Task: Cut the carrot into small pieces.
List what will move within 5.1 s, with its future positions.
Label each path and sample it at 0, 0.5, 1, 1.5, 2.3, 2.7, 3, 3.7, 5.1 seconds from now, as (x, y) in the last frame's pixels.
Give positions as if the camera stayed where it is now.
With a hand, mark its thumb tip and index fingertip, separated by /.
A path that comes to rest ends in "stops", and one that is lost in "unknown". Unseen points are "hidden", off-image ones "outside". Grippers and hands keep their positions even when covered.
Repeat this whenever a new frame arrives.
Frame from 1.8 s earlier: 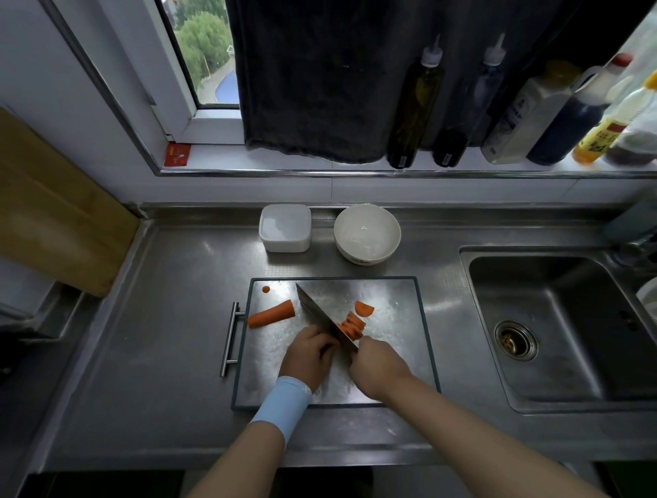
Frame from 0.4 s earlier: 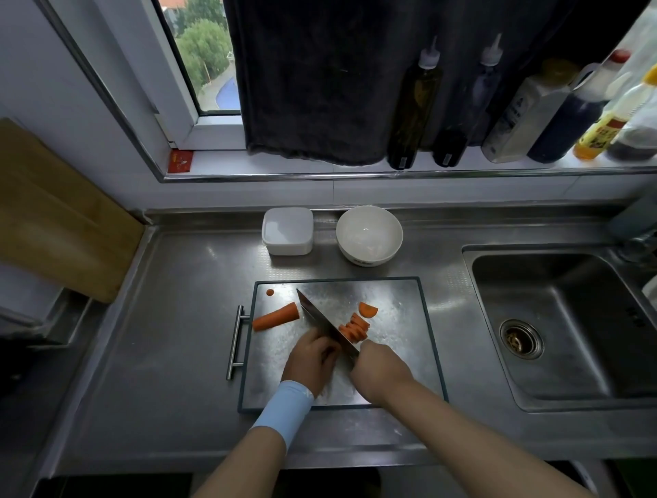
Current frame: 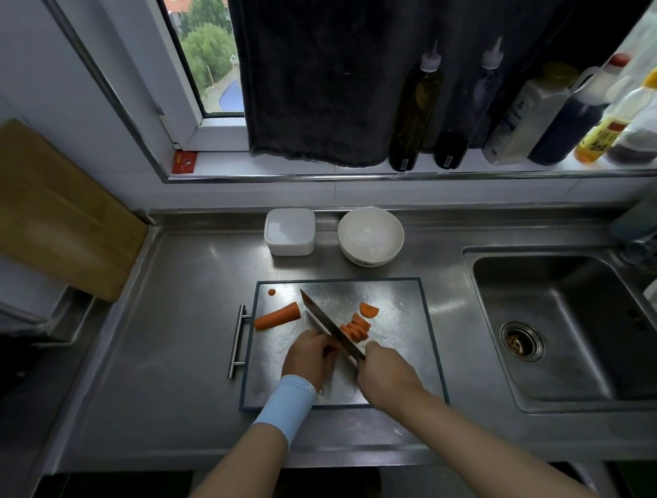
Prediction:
kitchen knife: (333, 327) (335, 336) (328, 328) (334, 330) (328, 333) (326, 327) (330, 331) (330, 336) (317, 313)
halved carrot piece: (277, 316) (277, 316) (277, 316) (277, 316) (277, 316) (277, 316) (277, 316) (277, 316) (292, 333)
left hand: (339, 344)/(341, 341) (335, 341)/(336, 338) (338, 346)/(339, 342) (336, 343)/(336, 338) (335, 347)/(336, 345) (335, 348)/(337, 345) (333, 345)/(334, 341) (333, 347)/(332, 345) (277, 337)/(289, 331)
right hand: (363, 359)/(361, 362) (369, 375)/(368, 370) (360, 365)/(359, 364) (365, 365)/(363, 368) (362, 371)/(360, 368) (356, 361)/(356, 363) (359, 368)/(359, 369) (359, 376)/(359, 372) (337, 344)/(342, 335)

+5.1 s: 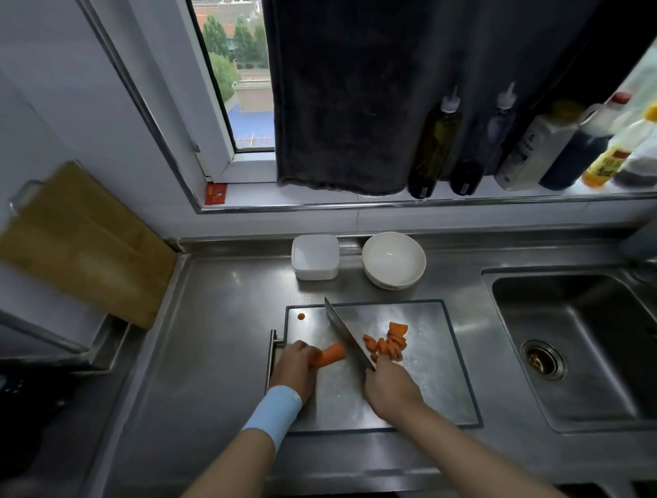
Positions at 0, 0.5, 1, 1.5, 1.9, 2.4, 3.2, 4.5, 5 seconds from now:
kitchen knife: (350, 337) (350, 339) (344, 346) (347, 341) (343, 333) (342, 337) (342, 342) (344, 352) (337, 344)
halved carrot piece: (326, 356) (342, 353) (343, 353) (346, 354) (345, 353) (345, 355) (344, 355) (340, 356) (339, 360)
left hand: (312, 361)/(322, 355) (350, 357)/(349, 357) (345, 355)/(353, 347) (349, 354)/(351, 352) (345, 357)/(349, 355) (344, 359)/(351, 354) (342, 359)/(346, 358) (342, 361)/(346, 358) (340, 365)/(343, 362)
right hand: (372, 367)/(375, 358) (372, 363)/(374, 363) (380, 380)/(377, 367) (381, 381)/(377, 372) (373, 371)/(369, 366) (375, 373)/(370, 367) (370, 381)/(369, 379) (376, 393)/(375, 385) (365, 383)/(366, 384)

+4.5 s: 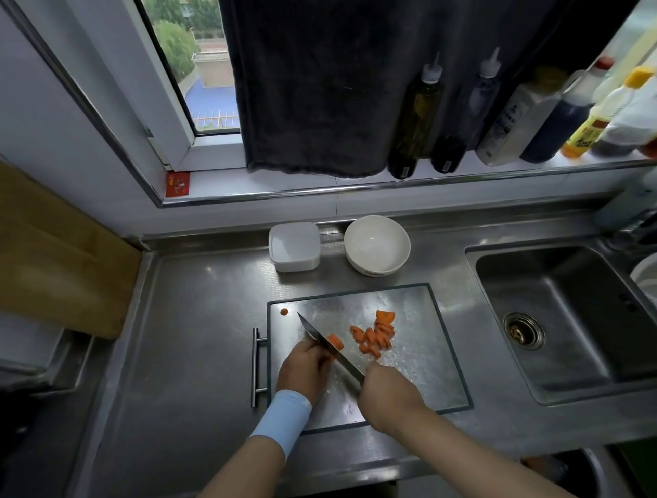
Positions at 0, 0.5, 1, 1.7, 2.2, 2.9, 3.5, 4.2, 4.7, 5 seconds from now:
kitchen knife: (332, 348) (324, 340) (324, 343) (325, 349) (320, 346) (318, 355) (312, 349) (309, 352) (307, 354) (302, 348)
halved carrot piece: (327, 352) (327, 355) (326, 353) (323, 358) (322, 360) (319, 363) stops
left hand: (330, 357)/(334, 353) (328, 361)/(331, 357) (327, 361)/(331, 356) (324, 364)/(326, 362) (322, 369)/(325, 366) (321, 367)/(325, 361) (319, 372)/(321, 369) stops
right hand: (367, 388)/(365, 379) (355, 377)/(356, 378) (360, 376)/(358, 375) (363, 389)/(359, 383) (352, 381)/(352, 381) (359, 396)/(357, 383) (346, 382)/(346, 381) (341, 378)/(344, 376) (346, 389)/(345, 377) (336, 378)/(335, 374)

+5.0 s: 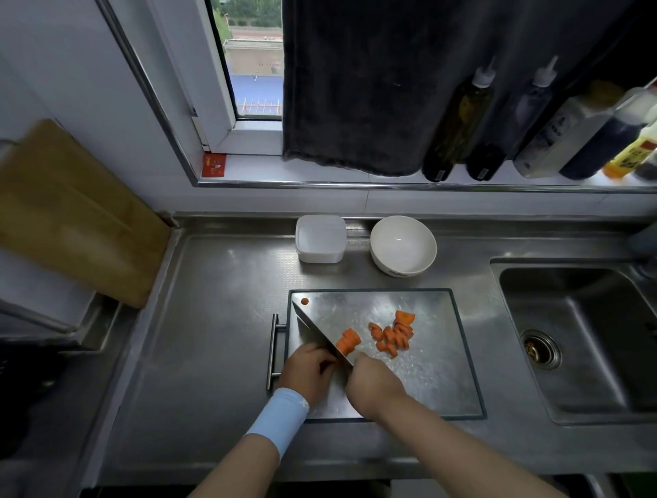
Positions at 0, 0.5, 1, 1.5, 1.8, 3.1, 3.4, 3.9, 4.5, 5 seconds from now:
kitchen knife: (321, 338) (325, 339) (327, 349) (321, 341) (319, 339) (319, 342) (320, 341) (323, 351) (317, 349) (316, 343)
left hand: (336, 362)/(340, 358) (334, 364)/(338, 362) (329, 364)/(333, 362) (330, 368)/(332, 366) (330, 370)/(333, 367) (327, 371)/(330, 368) stops
right hand: (353, 371)/(352, 368) (352, 369)/(353, 372) (361, 389)/(360, 380) (353, 377)/(353, 377) (348, 373)/(349, 375) (352, 383)/(350, 380) (349, 380)/(350, 381) (353, 384)/(354, 384) (348, 385)/(348, 382) (346, 377)/(347, 378)

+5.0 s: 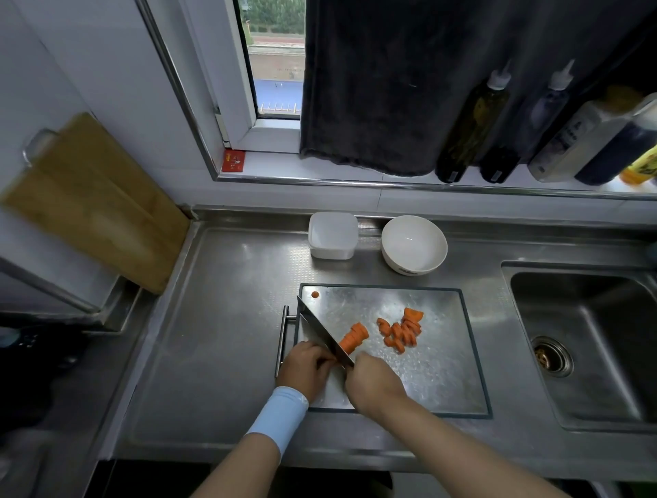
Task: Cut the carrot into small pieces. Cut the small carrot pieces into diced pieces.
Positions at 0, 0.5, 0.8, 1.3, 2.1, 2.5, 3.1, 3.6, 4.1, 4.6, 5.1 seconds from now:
kitchen knife: (324, 334) (329, 344) (327, 342) (328, 333) (418, 298) (429, 296) (429, 298) (420, 305) (414, 303) (416, 302) (419, 314)
pile of carrot slices: (399, 334) (399, 334) (399, 334) (399, 334) (399, 334) (380, 324) (352, 309) (353, 311) (348, 308) (355, 307) (351, 314)
half-moon carrot slice: (413, 314) (413, 314) (413, 314) (413, 314) (413, 314) (413, 314) (413, 314) (405, 343) (402, 339) (402, 339) (409, 347)
left hand: (333, 363)/(334, 359) (330, 361)/(332, 359) (329, 365)/(330, 362) (332, 356)/(331, 357) (356, 319)/(366, 300) (396, 352)/(411, 341) (403, 318)/(409, 306) (401, 342)/(408, 331) (380, 302)/(370, 294) (399, 307)/(387, 301) (418, 354)/(412, 332)
right hand: (353, 368)/(353, 369) (359, 380)/(359, 378) (354, 382)/(356, 379) (347, 359)/(351, 372) (439, 323)/(446, 337) (450, 324)/(456, 337) (448, 321)/(455, 333) (442, 326)/(450, 339) (436, 326)/(443, 341) (436, 326)/(442, 339) (441, 340)/(447, 351)

